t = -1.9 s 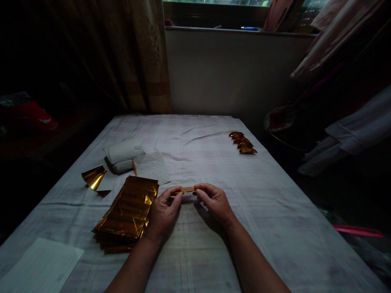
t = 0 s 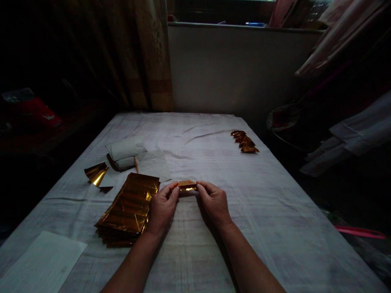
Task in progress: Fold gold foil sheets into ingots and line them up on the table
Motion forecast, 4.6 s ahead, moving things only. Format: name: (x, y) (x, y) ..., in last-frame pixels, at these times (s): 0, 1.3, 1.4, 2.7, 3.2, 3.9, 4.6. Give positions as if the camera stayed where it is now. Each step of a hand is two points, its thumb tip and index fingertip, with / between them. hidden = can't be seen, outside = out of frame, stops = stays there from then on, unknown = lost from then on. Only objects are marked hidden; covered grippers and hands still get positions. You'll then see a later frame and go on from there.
left hand: (179, 186)/(179, 182) (177, 188)/(180, 190) (177, 188)/(180, 189) (178, 189)/(180, 195) (180, 190)/(182, 197) (180, 189)/(180, 193) (178, 189)/(181, 186)
right hand: (199, 184)/(194, 183) (198, 186)/(193, 189) (199, 186)/(193, 189) (197, 188)/(192, 191) (198, 186)/(194, 192) stops

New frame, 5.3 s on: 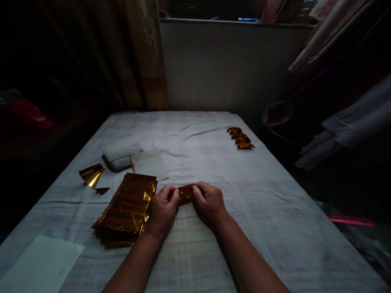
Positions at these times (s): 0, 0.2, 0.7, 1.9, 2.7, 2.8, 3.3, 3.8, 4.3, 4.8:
gold foil ingot: (186, 193) (185, 193) (183, 193) (187, 185) (247, 153) (249, 154) (251, 150) stops
left hand: (175, 190)/(177, 194) (175, 189)/(177, 192) (174, 189)/(175, 185) (177, 187)/(173, 178) (177, 189)/(177, 183) (177, 189)/(177, 183) (178, 189)/(178, 184) stops
right hand: (195, 186)/(191, 192) (195, 187)/(189, 191) (192, 188)/(187, 193) (197, 183)/(195, 185) (257, 156)/(255, 154) (258, 156)/(257, 155) (257, 154)/(259, 150) (255, 156)/(254, 155) (250, 156)/(248, 152) (250, 157)/(247, 154)

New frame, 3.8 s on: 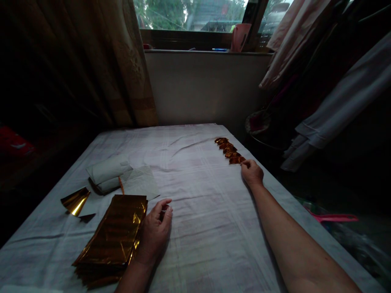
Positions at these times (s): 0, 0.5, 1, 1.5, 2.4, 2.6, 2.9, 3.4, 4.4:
left hand: (170, 208)/(171, 202) (170, 208)/(171, 203) (170, 208)/(172, 204) (170, 209)/(173, 205) (177, 217)/(181, 213) (158, 208)/(161, 203) (141, 216)/(136, 204) (141, 228)/(134, 205) (123, 220)/(126, 223)
right hand: (243, 164)/(242, 163) (239, 165)/(237, 161) (239, 165)/(236, 163) (237, 168)/(233, 167) (210, 199)/(206, 191) (210, 200)/(206, 192) (211, 200)/(206, 195) stops

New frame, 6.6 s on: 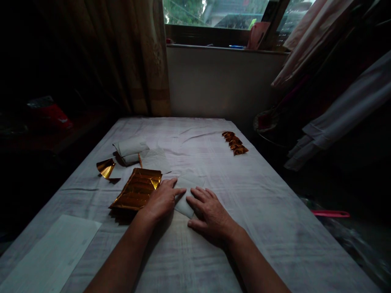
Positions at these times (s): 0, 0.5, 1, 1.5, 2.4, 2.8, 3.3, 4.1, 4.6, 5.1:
gold foil sheet with white back: (185, 198) (187, 192) (194, 187) (190, 175) (190, 179) stops
left hand: (175, 194)/(185, 190) (178, 205)/(180, 189) (180, 184)/(182, 185) (180, 178)/(176, 166) (183, 193)/(188, 186) (185, 202)/(190, 190) (190, 200)/(194, 192) (182, 204)/(182, 193) (180, 203)/(183, 194) (178, 200)/(180, 192)
right hand: (189, 223)/(185, 199) (191, 207)/(187, 198) (205, 189)/(202, 180) (195, 196)/(192, 185) (190, 203)/(189, 189) (188, 205)/(187, 188) (194, 200)/(198, 185) (194, 199)/(196, 182) (193, 200)/(197, 185) (197, 194)/(198, 184)

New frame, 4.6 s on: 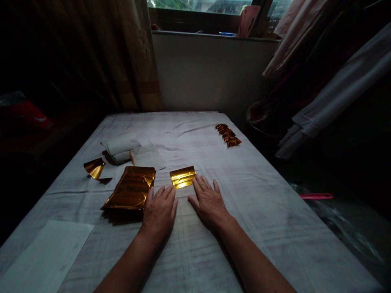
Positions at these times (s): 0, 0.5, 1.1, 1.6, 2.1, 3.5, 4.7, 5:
gold foil sheet with white back: (183, 177) (185, 178) (185, 177) (184, 176) (182, 176) (194, 183) (187, 188) (187, 187)
left hand: (175, 199)/(178, 191) (173, 197)/(175, 188) (177, 197)/(175, 180) (187, 202)/(184, 178) (179, 196)/(177, 178) (194, 196)/(198, 192) (178, 200)/(178, 200) (179, 194)/(178, 194)
right hand: (189, 195)/(193, 180) (192, 189)/(193, 179) (190, 190)/(193, 179) (190, 184)/(188, 178) (187, 189)/(186, 183) (201, 182)/(195, 182) (200, 192)/(198, 192) (200, 188)/(200, 192)

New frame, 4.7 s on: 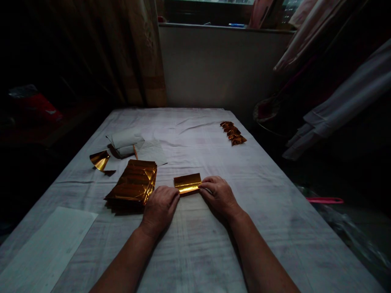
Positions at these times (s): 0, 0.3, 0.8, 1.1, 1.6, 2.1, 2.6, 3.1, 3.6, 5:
left hand: (178, 195)/(179, 195) (180, 189)/(179, 189) (182, 190)/(184, 186) (191, 200)/(193, 190) (190, 199)/(192, 189) (186, 199)/(189, 190) (199, 201)/(196, 186) (185, 206)/(184, 191) (184, 204)/(182, 190) (190, 198)/(192, 186)
right hand: (201, 189)/(198, 188) (201, 185)/(201, 189) (199, 182)/(203, 187) (200, 182)/(202, 184) (198, 182)/(204, 169) (197, 182)/(203, 170) (201, 180)/(207, 169) (201, 181)/(206, 170) (187, 186)/(194, 170) (193, 197)/(194, 181)

